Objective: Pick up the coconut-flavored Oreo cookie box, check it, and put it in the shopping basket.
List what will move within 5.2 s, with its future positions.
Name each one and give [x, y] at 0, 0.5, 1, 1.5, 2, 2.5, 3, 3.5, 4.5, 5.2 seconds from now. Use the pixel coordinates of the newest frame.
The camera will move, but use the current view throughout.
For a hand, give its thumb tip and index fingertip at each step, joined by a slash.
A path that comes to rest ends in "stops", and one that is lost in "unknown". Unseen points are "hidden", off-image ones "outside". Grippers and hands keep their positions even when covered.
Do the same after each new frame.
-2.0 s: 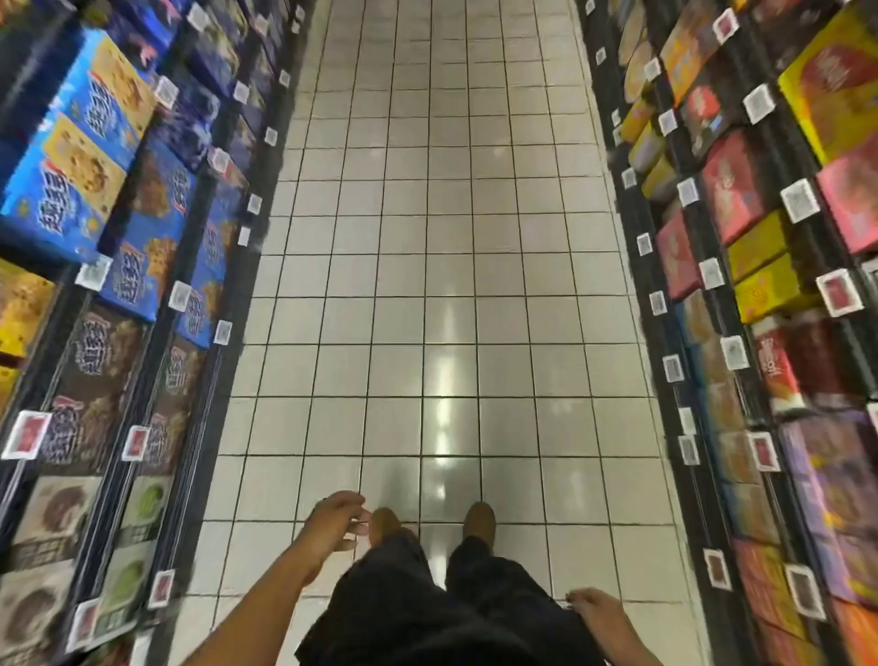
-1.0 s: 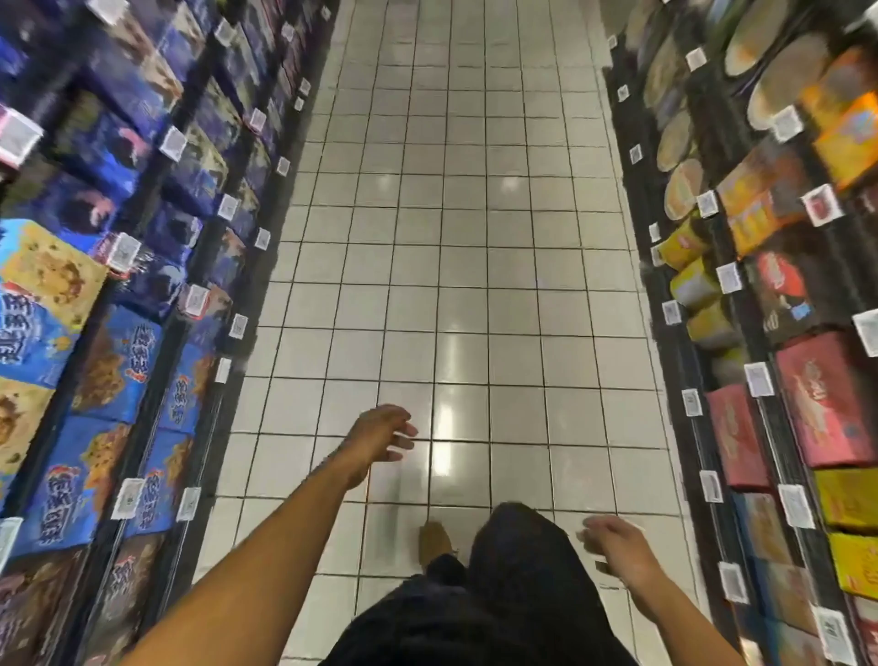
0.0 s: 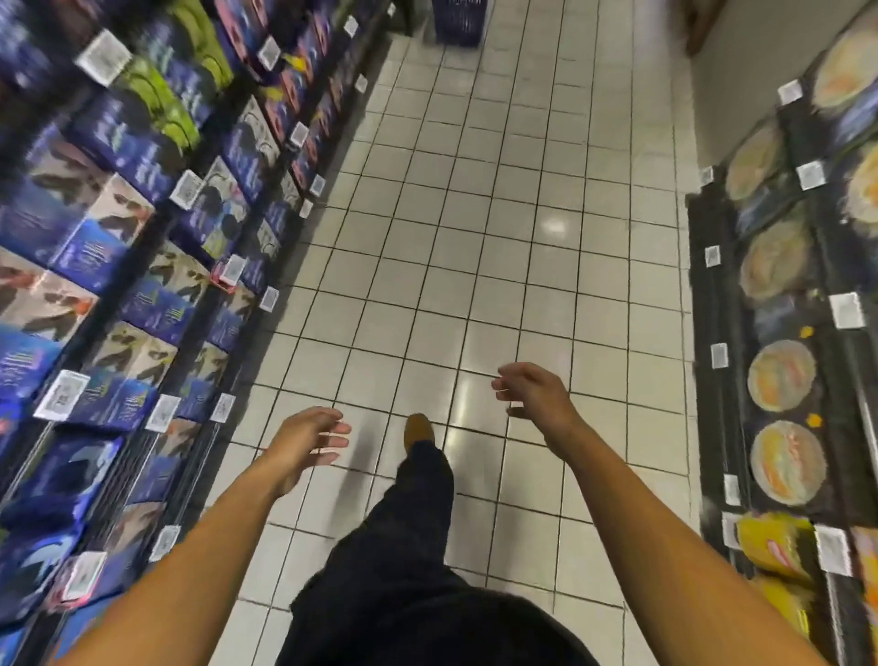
left hand: [333, 421]/[343, 419] [458, 117]/[462, 126] [394, 46]/[399, 50] outside outside outside outside outside outside outside
right hand: [504, 381]/[497, 376] [565, 282]/[557, 286] [509, 31]/[502, 35] outside outside outside outside outside outside outside

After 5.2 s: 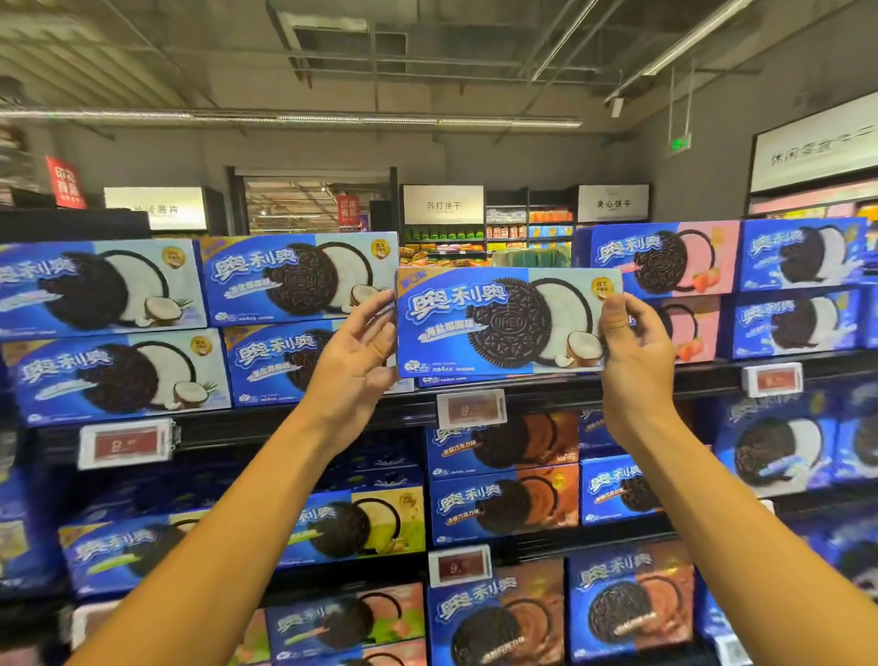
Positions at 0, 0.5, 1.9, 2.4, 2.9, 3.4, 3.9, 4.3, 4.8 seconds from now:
blue coconut Oreo box: [508, 321] [569, 343] [623, 416] [573, 390] [544, 390] [547, 385] [554, 388] [562, 405] [568, 408]
left hand: [394, 323]/[402, 294] [519, 342]/[529, 339] [539, 455]/[517, 412] [473, 412]/[460, 376] [453, 401]/[464, 385] [437, 406]/[441, 391] [410, 402]/[442, 373] [426, 390]/[472, 396] [442, 400]/[460, 373]
right hand: [609, 296]/[601, 298] [643, 334]/[626, 342] [719, 396]/[684, 375] [706, 391]/[653, 364] [664, 432]/[665, 361] [683, 413]/[666, 368] [673, 404]/[644, 358] [661, 389]/[627, 384] [669, 389]/[631, 382]

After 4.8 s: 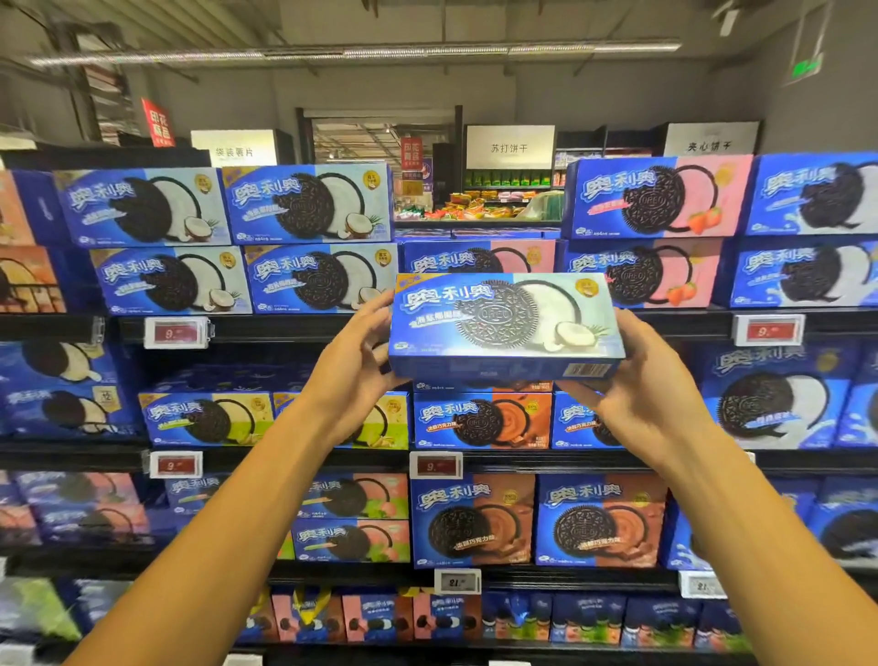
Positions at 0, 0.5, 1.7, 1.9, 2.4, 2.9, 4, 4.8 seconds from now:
blue coconut Oreo box: [505, 325] [503, 337] [527, 340] [518, 339] [514, 321] [498, 304] [480, 321] [481, 313]
left hand: [390, 307]/[412, 288] [408, 349]/[394, 298] [421, 350]/[413, 297] [414, 334]/[413, 303] [403, 322]/[412, 307] [498, 299]/[513, 293] [368, 334]/[404, 314] [368, 318]/[405, 300]
right hand: [602, 315]/[575, 309] [594, 344]/[597, 306] [601, 338]/[620, 305] [617, 328]/[606, 315] [632, 316]/[570, 305] [539, 315]/[504, 292] [571, 333]/[584, 287] [574, 324]/[565, 290]

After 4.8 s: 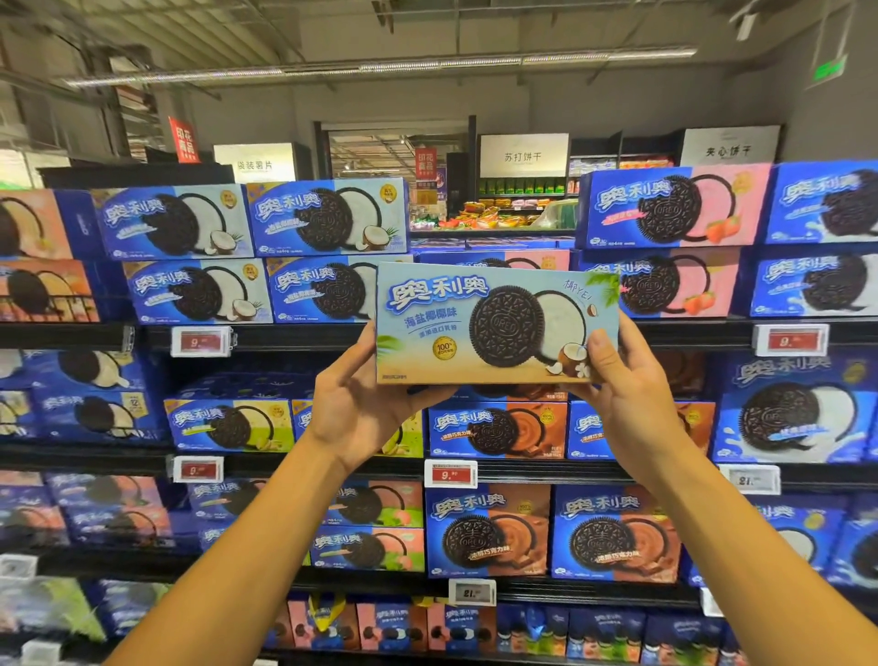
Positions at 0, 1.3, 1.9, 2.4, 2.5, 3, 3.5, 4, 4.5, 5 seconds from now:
blue coconut Oreo box: [497, 324] [549, 329] [525, 329] [519, 324] [527, 322] [544, 319] [530, 311] [510, 315] [532, 305] [526, 307]
left hand: [386, 329]/[422, 311] [444, 341]/[455, 311] [416, 336]/[433, 331] [424, 324]/[431, 314] [419, 317]/[435, 306] [510, 346]/[510, 304] [420, 322]/[420, 269] [410, 340]/[408, 285] [388, 306]/[442, 309] [398, 323]/[422, 301]
right hand: [590, 334]/[580, 301] [632, 325]/[576, 310] [646, 331]/[600, 314] [629, 330]/[606, 318] [621, 333]/[610, 318] [588, 346]/[565, 342] [627, 325]/[617, 303] [638, 315]/[631, 285] [640, 287]/[617, 280] [652, 286]/[612, 274]

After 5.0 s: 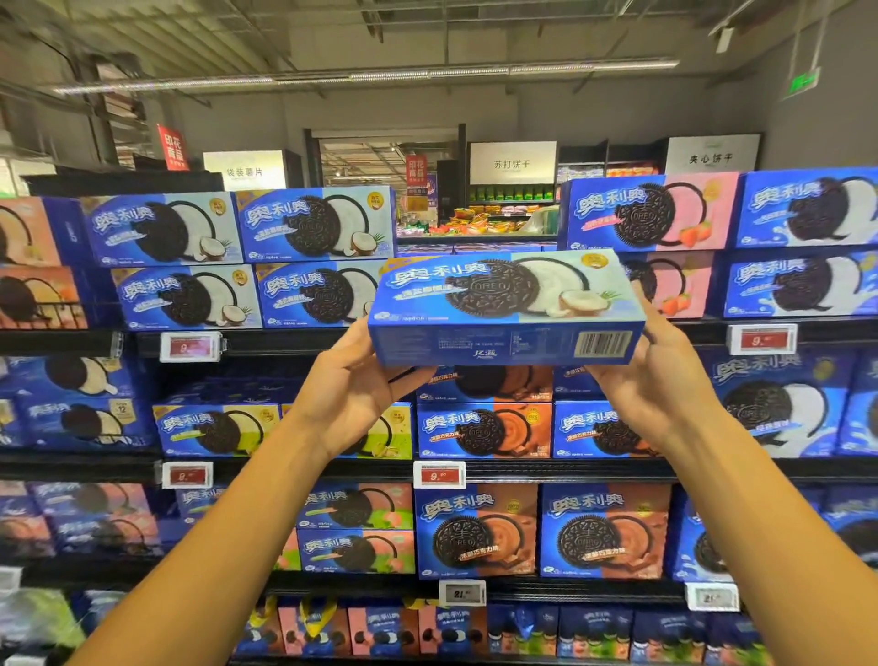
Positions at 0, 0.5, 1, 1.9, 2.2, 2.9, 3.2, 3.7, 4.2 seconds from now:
blue coconut Oreo box: [506, 309] [489, 327] [483, 332] [484, 321] [485, 317] [470, 340] [470, 338] [460, 327] [455, 352]
left hand: [383, 325]/[406, 304] [371, 333]/[383, 303] [373, 339]/[365, 304] [373, 349]/[362, 293] [373, 349]/[362, 289] [361, 341]/[363, 302] [344, 333]/[361, 301] [413, 336]/[438, 315] [405, 359]/[425, 328]
right hand: [624, 287]/[588, 277] [601, 320]/[583, 297] [589, 330]/[575, 298] [564, 357]/[600, 306] [561, 353]/[595, 300] [560, 333]/[563, 297] [565, 328]/[560, 302] [531, 342]/[508, 347] [497, 350]/[471, 352]

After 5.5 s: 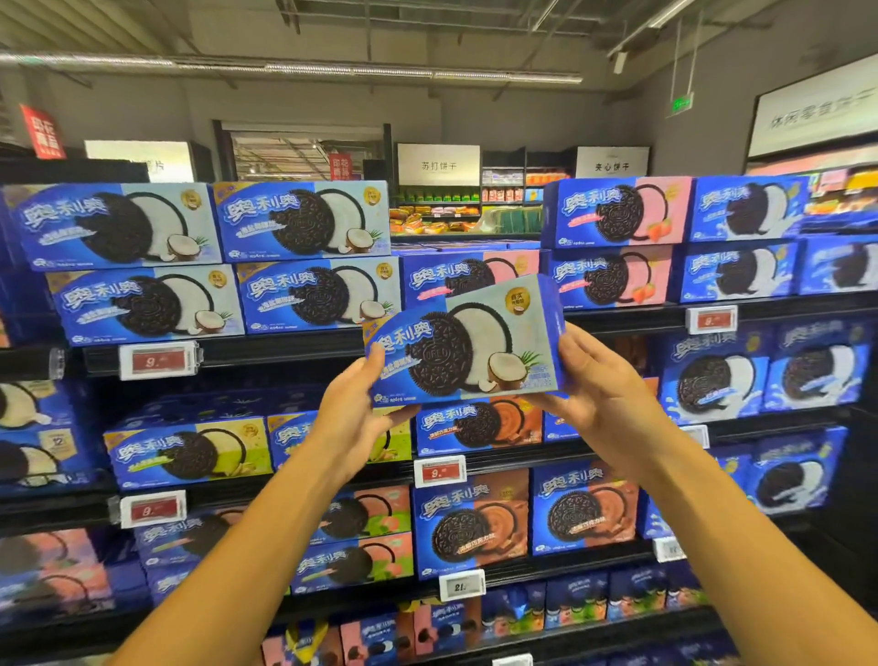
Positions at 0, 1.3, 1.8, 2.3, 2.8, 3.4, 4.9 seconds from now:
blue coconut Oreo box: [466, 342] [647, 314] [710, 323] [722, 312] [712, 316] [572, 354] [550, 426]
left hand: [385, 349]/[405, 352] [520, 306]/[539, 306] [590, 294]/[615, 300] [612, 349]/[591, 295] [723, 335]/[659, 297] [502, 353]/[528, 329] [445, 428]/[435, 400]
right hand: [549, 343]/[524, 322] [763, 301]/[710, 282] [809, 308]/[768, 301] [825, 318]/[779, 301] [781, 314]/[730, 291] [637, 359]/[631, 316] [643, 411]/[610, 407]

